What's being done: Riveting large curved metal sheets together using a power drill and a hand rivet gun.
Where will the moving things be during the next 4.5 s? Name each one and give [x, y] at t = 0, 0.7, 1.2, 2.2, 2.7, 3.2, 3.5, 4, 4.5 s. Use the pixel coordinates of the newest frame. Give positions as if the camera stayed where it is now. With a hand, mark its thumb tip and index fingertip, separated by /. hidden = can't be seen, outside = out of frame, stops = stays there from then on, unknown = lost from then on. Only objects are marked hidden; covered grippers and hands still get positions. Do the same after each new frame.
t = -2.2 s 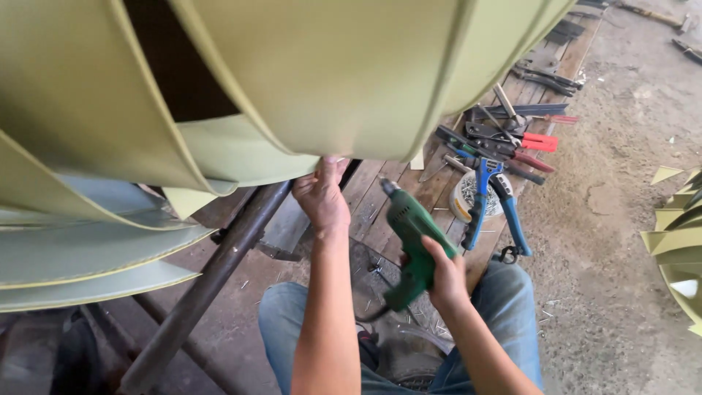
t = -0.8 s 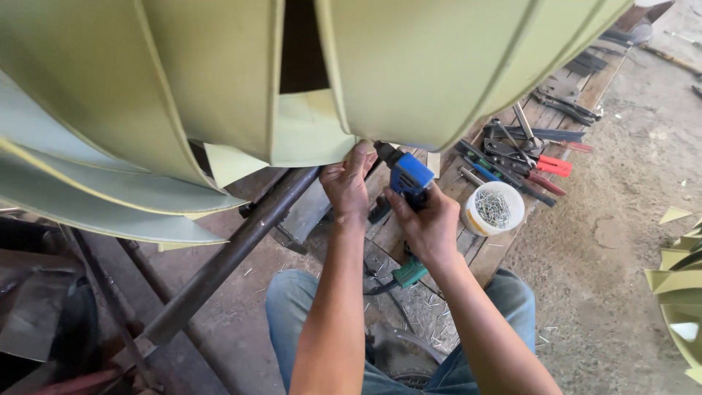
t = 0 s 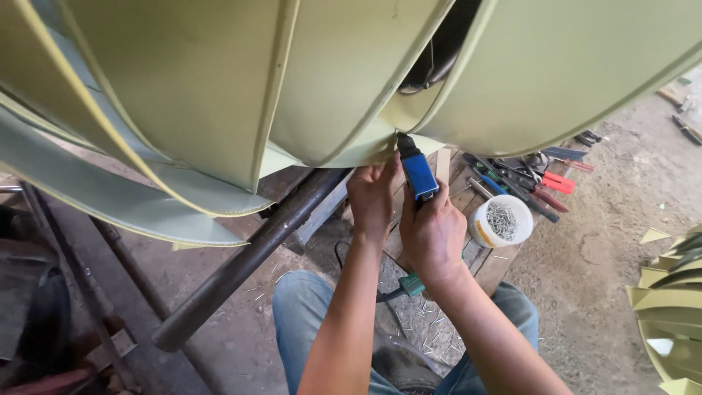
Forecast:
blue hand rivet gun: [418, 178] [436, 187] [441, 187] [431, 190] [495, 262] [484, 296] [473, 289] stops
left hand: [393, 161]/[392, 150] [455, 172]/[437, 175] [454, 179]/[435, 173] [448, 174]/[428, 171] [477, 287]/[468, 256] [464, 313]/[445, 295] [456, 307]/[436, 290] [457, 301]/[436, 286] [454, 302]/[436, 288]
right hand: [408, 190]/[432, 182] [417, 230]/[432, 187] [430, 231]/[450, 177] [426, 230]/[444, 182] [444, 285]/[451, 257] [504, 220]/[493, 211] [501, 219]/[503, 212] [537, 232]/[534, 223] [525, 293]/[518, 279]

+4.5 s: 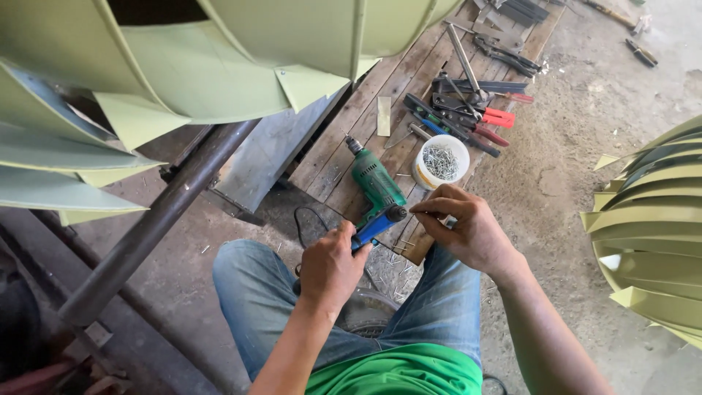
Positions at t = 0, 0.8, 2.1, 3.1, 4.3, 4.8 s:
blue hand rivet gun: [373, 228] [375, 227] [445, 166] [444, 172] stops
large turbine ventilator of curved pale green metal blades: [186, 71] [186, 71] [186, 71] [213, 18] [206, 17] outside
left hand: [370, 244]/[352, 233] [374, 243]/[353, 234] [338, 191]/[337, 189] [259, 59]/[214, 55] [281, 210]/[206, 122] [169, 155]/[133, 133]
right hand: [423, 222]/[415, 209] [404, 225]/[409, 176] [460, 158]/[470, 150] [362, 76]/[340, 73] [319, 167]/[333, 131] [319, 125]/[357, 117]

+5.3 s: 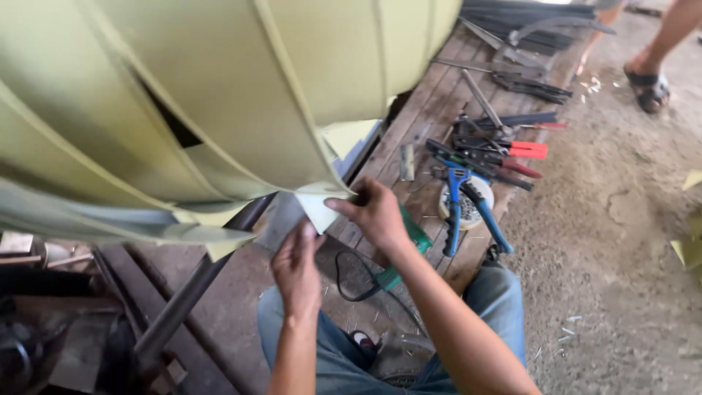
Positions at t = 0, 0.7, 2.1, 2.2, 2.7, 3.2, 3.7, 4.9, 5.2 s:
green power drill: [411, 239] [411, 239] [411, 239] [411, 239] [411, 239] [411, 239] [411, 239] [395, 248] [383, 244]
large turbine ventilator of curved pale green metal blades: [208, 104] [206, 140] [234, 141] [235, 136] [237, 128] [227, 128] [237, 129] [236, 104] [256, 81]
left hand: [301, 226]/[302, 214] [287, 189]/[280, 174] [302, 180]/[288, 166] [307, 180]/[288, 167] [309, 178]/[294, 165] [308, 175]/[285, 158] [307, 172]/[287, 159] [307, 178]/[305, 184] [306, 179]/[298, 176]
right hand: [327, 204]/[347, 195] [293, 177]/[312, 165] [316, 168]/[330, 146] [315, 171]/[327, 151] [307, 172]/[326, 150] [332, 134]/[328, 120] [366, 136]/[357, 123] [382, 270]/[414, 262] [371, 261]/[395, 252]

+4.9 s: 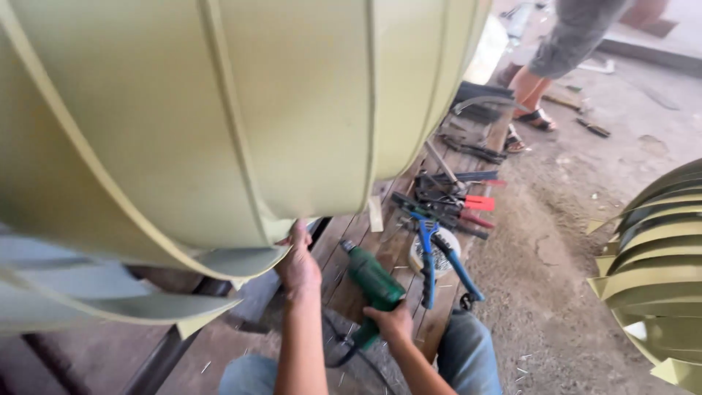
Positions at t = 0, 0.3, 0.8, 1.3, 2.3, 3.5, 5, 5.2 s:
green power drill: [375, 285] [371, 282] [414, 338] [358, 304] [339, 303] [343, 298] [378, 288] [378, 288]
large turbine ventilator of curved pale green metal blades: [225, 143] [249, 121] [223, 166] [220, 163] [228, 163] [217, 149] [255, 145] [232, 129]
left hand: [300, 217]/[296, 224] [301, 218]/[291, 215] [297, 211]/[290, 217] [297, 214]/[287, 216] [300, 216]/[291, 209] [302, 209]/[304, 206] [304, 215]/[291, 211] [306, 218]/[292, 213]
right hand: [367, 310]/[395, 298] [359, 301]/[380, 290] [435, 366]/[437, 323] [362, 331]/[385, 286] [326, 334]/[350, 286] [333, 345]/[359, 291] [422, 272]/[434, 270] [426, 250]/[452, 237]

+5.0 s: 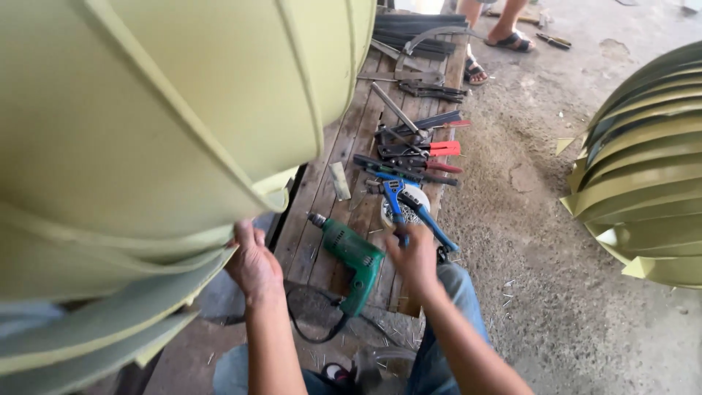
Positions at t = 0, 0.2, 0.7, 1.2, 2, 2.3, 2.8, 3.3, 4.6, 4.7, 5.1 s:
blue hand rivet gun: [407, 206] [397, 206] [332, 227] [291, 211] [286, 231] [275, 229] [283, 230] [286, 236] [285, 234] [286, 226] [384, 277]
large turbine ventilator of curved pale green metal blades: [165, 154] [127, 142] [102, 200] [149, 176] [137, 171] stops
left hand: [242, 217]/[227, 216] [246, 219]/[231, 217] [239, 219]/[227, 218] [246, 224]/[244, 217] [245, 257]/[258, 241] [278, 235]/[288, 247] [272, 234]/[272, 232] [270, 230]/[258, 242] [273, 241]/[259, 260] [276, 238]/[260, 254] [363, 329]/[357, 303]
right hand: [387, 240]/[399, 234] [388, 216]/[412, 196] [307, 257]/[317, 241] [255, 242]/[276, 221] [263, 254]/[284, 235] [284, 274]/[282, 257] [301, 252]/[293, 221] [301, 263]/[286, 225] [296, 273]/[282, 235] [296, 260]/[290, 232] [359, 319]/[351, 302]

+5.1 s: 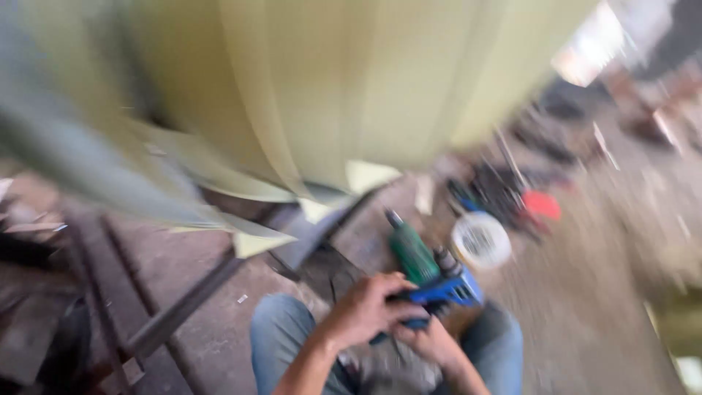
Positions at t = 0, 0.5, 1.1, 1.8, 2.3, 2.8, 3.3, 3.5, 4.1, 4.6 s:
blue hand rivet gun: [439, 294] [431, 296] [428, 285] [408, 280] [399, 280] [407, 276] [457, 249] [486, 220] [481, 233] [481, 233]
large turbine ventilator of curved pale green metal blades: [269, 104] [269, 104] [269, 104] [269, 104] [269, 104] [269, 104] [269, 104] [269, 104] [269, 104] [289, 120]
left hand: [421, 324]/[423, 299] [426, 315]/[401, 305] [425, 305]/[400, 295] [404, 299]/[381, 294] [397, 297]/[376, 289] [405, 295]/[380, 294] [459, 272]/[438, 272] [481, 259]/[470, 248] [313, 214]/[312, 205] [282, 220]/[301, 202]
right hand: [395, 319]/[393, 300] [477, 230]/[471, 222] [495, 221]/[496, 224] [459, 278]/[455, 264] [454, 285]/[450, 274] [440, 302]/[443, 258] [454, 283]/[463, 265] [493, 244]/[504, 233] [382, 221]/[383, 191] [324, 196]/[339, 178]

